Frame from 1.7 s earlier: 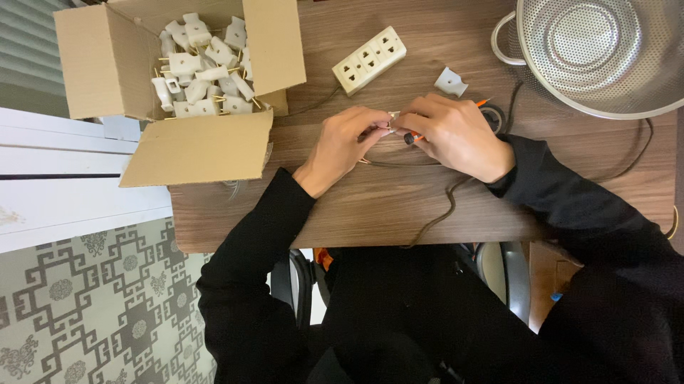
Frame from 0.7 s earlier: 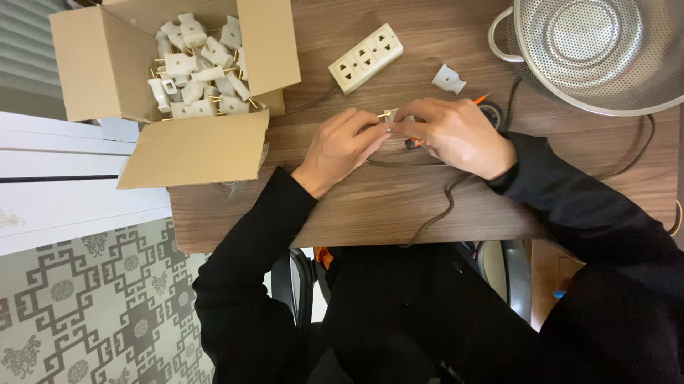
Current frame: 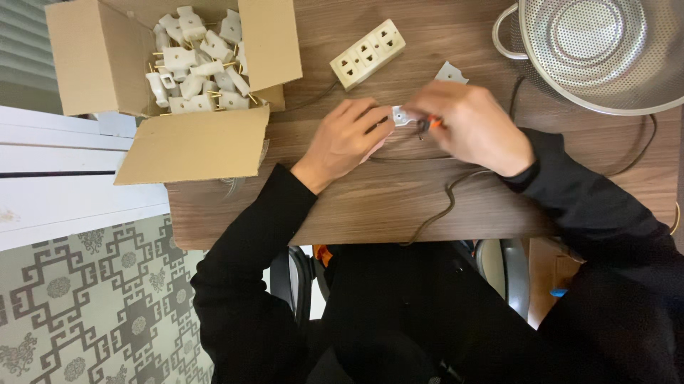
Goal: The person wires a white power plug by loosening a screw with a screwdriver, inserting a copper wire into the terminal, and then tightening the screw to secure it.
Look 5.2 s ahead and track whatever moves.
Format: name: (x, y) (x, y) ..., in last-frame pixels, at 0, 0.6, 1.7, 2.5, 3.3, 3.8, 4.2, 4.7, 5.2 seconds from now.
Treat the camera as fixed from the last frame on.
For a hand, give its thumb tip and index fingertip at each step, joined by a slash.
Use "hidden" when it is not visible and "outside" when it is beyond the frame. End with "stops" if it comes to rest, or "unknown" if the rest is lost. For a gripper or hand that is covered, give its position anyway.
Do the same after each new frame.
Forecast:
white plug cover half: (450, 75) (439, 79) (398, 110) (396, 110) (394, 110) hidden hidden hidden hidden
orange screwdriver: (438, 124) (469, 94) (437, 120) (435, 119) (434, 119) (432, 115) (432, 112) (434, 114) (440, 112)
left hand: (390, 130)/(391, 126) (387, 124)/(386, 128) (391, 126)/(390, 118) (389, 129)/(393, 93) (390, 128)/(398, 97) (391, 130)/(394, 97) (390, 127)/(393, 97) (390, 129)/(393, 92) (397, 121)/(392, 103)
right hand: (428, 122)/(416, 115) (458, 94)/(447, 78) (420, 127)/(406, 116) (414, 124)/(404, 119) (423, 121)/(407, 122) (427, 123)/(397, 111) (427, 121)/(396, 110) (424, 125)/(394, 110) (431, 108)/(400, 98)

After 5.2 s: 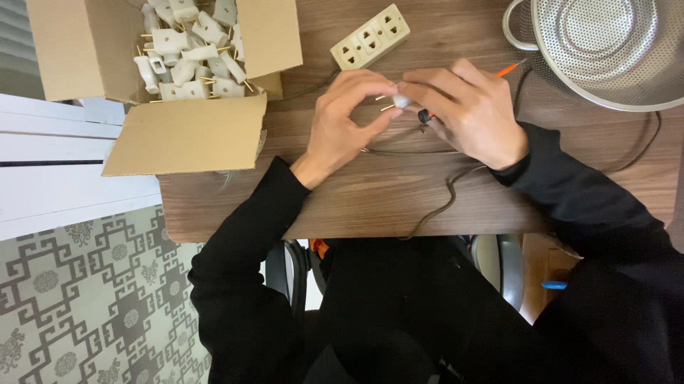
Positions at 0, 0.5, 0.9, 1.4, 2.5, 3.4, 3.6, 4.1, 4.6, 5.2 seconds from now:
white two-pin plug: (401, 99) (402, 110) (404, 99) (380, 79) (385, 83) (396, 100) (395, 98) (395, 94) (396, 99) (391, 111)
orange screwdriver: (445, 105) (445, 120) (452, 120) (459, 102) (438, 102) (437, 114) (437, 121) (444, 120) stops
left hand: (401, 113)/(396, 94) (394, 115)/(393, 101) (401, 121)/(395, 78) (379, 96)/(375, 67) (381, 96)/(380, 71) (397, 115)/(398, 85) (393, 110)/(396, 84) (393, 112)/(392, 81) (399, 126)/(396, 88) (396, 122)/(397, 105)
right hand: (435, 100)/(404, 89) (437, 100)/(405, 99) (422, 107)/(413, 92) (430, 80)/(430, 77) (427, 109)/(423, 101) (415, 100)/(405, 101) (430, 109)/(401, 98) (414, 101)/(408, 96) (422, 100)/(410, 99) (409, 111)/(407, 103)

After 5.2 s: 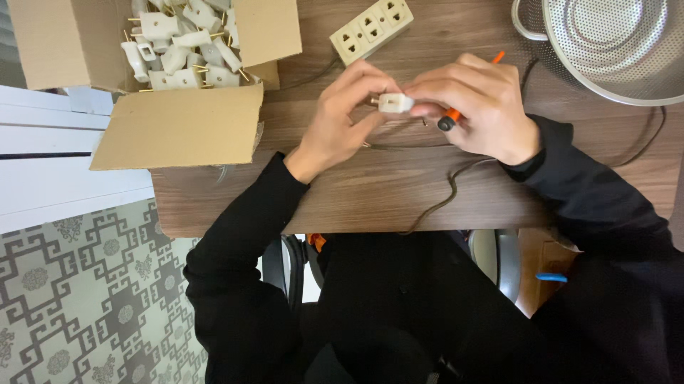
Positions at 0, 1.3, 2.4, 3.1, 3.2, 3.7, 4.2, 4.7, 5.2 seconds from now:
white two-pin plug: (394, 103) (387, 89) (393, 93) (405, 98) (403, 96) (388, 83) (387, 82) (386, 81) (380, 78)
orange screwdriver: (454, 113) (450, 108) (436, 123) (459, 90) (459, 91) (516, 99) (457, 100) (449, 113) (431, 106)
small metal screw: (423, 122) hidden hidden hidden (405, 100) hidden hidden hidden hidden
left hand: (399, 115)/(401, 97) (393, 103)/(388, 93) (403, 117)/(390, 104) (402, 113)/(406, 100) (398, 108)/(405, 94) (383, 90)/(392, 84) (383, 90)/(391, 79) (382, 90)/(388, 79) (380, 88)/(381, 76)
right hand: (413, 103)/(411, 95) (417, 98)/(409, 102) (431, 106)/(409, 101) (407, 108)/(426, 98) (404, 108)/(425, 94) (522, 121)/(490, 70) (443, 91)/(458, 94) (430, 106)/(442, 108) (427, 125)/(437, 115)

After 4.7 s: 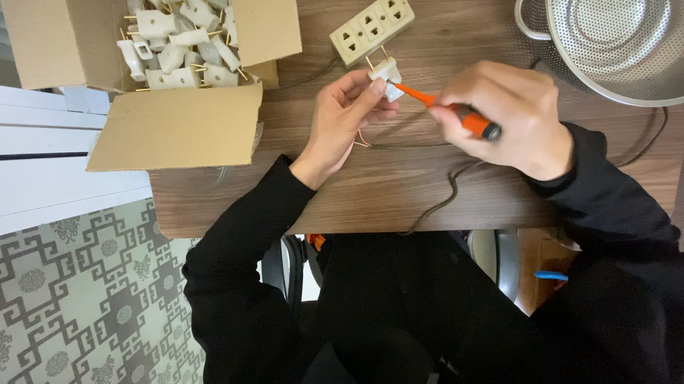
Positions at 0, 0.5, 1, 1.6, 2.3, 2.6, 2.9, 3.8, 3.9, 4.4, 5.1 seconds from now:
white two-pin plug: (387, 79) (381, 75) (375, 70) (374, 67) (370, 67) (371, 69) (371, 68) (377, 67) stops
orange screwdriver: (451, 112) (434, 105) (440, 98) (439, 99) (460, 111) (465, 109) (463, 118) (451, 92) (455, 90) (447, 103) (445, 111)
left hand: (382, 89)/(388, 77) (380, 86)/(381, 73) (377, 85)/(375, 66) (376, 80)/(375, 67) (373, 79)/(370, 66) (374, 80)/(371, 67) (373, 80)/(371, 67) (381, 81)/(375, 65) (383, 85)/(377, 66) (381, 83)/(376, 64) (386, 86)/(375, 69)
right hand: (431, 105)/(444, 107) (428, 124)/(439, 115) (428, 111)/(452, 105) (425, 106)/(460, 105) (437, 104)/(451, 109) (438, 102)/(452, 107) (433, 106)/(455, 115) (439, 102)/(447, 85) (444, 97)/(451, 86) (440, 104)/(452, 110) (429, 111)/(442, 110)

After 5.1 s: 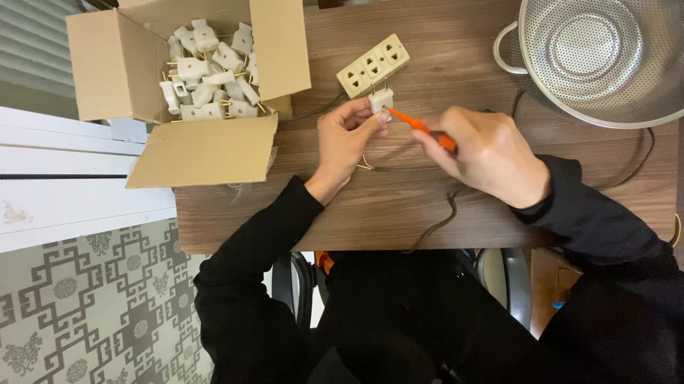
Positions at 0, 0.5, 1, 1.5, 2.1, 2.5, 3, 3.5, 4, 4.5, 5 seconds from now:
white two-pin plug: (382, 102) (380, 101) (379, 100) (383, 112) (407, 110) (428, 127) (503, 124) outside (659, 17) (660, 26) (660, 26)
orange screwdriver: (429, 131) (428, 130) (430, 125) (449, 125) (431, 120) (442, 127) stops
left hand: (388, 116)/(379, 102) (387, 115)/(378, 102) (386, 113)/(378, 100) (387, 118)/(377, 92) (391, 124)/(379, 95) (413, 133)/(404, 97) (418, 132)/(415, 101) (396, 131)/(404, 114) (398, 133)/(405, 123) (382, 126)/(404, 119) (423, 178)/(436, 160)
right hand: (425, 136)/(437, 135) (423, 134)/(434, 131) (425, 131)/(433, 126) (455, 133)/(452, 116) (436, 118)/(439, 122) (427, 124)/(435, 79) (448, 116)/(447, 92) outside (606, 14)/outside (615, 2)/outside (500, 129)/(502, 122)

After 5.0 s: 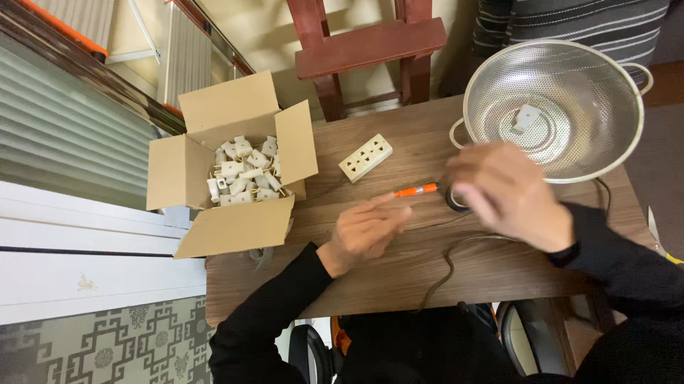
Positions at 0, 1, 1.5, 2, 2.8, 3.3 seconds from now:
left hand: (407, 232)/(414, 216) (452, 225)/(431, 222) (433, 293)/(431, 279) (445, 297)/(464, 318) (379, 262)/(364, 280) (404, 273)/(392, 284)
right hand: (457, 189)/(460, 185) (413, 285)/(373, 257) (421, 246)/(389, 232) (448, 213)/(423, 219) (450, 221)/(461, 226) (482, 72)/(480, 94)

